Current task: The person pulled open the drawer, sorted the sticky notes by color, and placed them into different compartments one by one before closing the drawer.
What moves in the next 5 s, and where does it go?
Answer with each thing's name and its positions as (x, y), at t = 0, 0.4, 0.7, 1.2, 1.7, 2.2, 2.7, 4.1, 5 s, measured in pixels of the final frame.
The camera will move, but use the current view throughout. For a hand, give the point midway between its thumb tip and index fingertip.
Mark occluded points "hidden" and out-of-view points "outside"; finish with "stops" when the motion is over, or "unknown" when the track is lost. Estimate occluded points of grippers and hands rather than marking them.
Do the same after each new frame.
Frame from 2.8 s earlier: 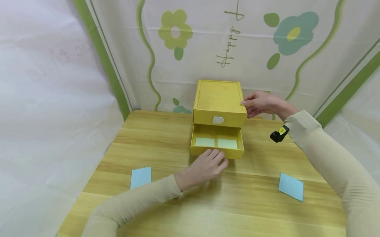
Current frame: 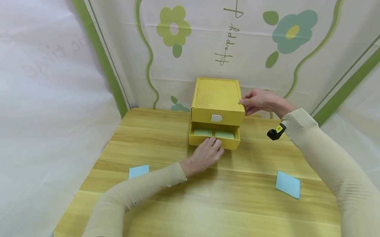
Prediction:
yellow plastic drawer: (214, 138) (215, 136) (214, 133) (215, 131) stops
left hand: (217, 149) (218, 145) (218, 140) (217, 136) (218, 135) (218, 138) (219, 145) stops

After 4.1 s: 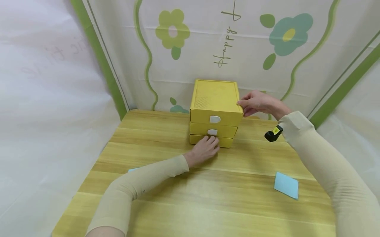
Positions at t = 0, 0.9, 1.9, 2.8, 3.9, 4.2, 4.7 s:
yellow plastic drawer: (211, 142) (212, 141) (211, 146) (210, 152) stops
left hand: (215, 148) (217, 148) (216, 158) (214, 172) (198, 154) (186, 151) (167, 151)

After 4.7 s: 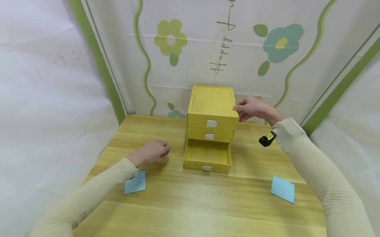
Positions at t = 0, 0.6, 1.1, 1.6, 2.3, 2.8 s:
left hand: (165, 155) (153, 163) (146, 169) (143, 177) stops

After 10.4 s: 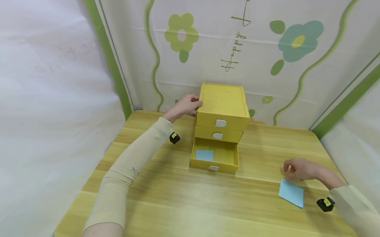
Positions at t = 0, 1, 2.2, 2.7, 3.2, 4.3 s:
blue sticky note pad: (291, 193) (291, 193) (289, 182) (274, 160) (258, 150) (230, 151)
right hand: (287, 178) (288, 185) (291, 173) (278, 153) (263, 143) (236, 147)

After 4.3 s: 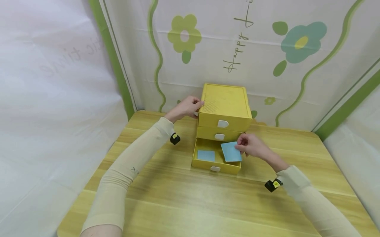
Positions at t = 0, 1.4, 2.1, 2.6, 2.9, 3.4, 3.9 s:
blue sticky note pad: (232, 152) (224, 156) stops
right hand: (238, 148) (232, 148) (233, 151) (230, 149) (228, 154) (217, 168) (210, 175)

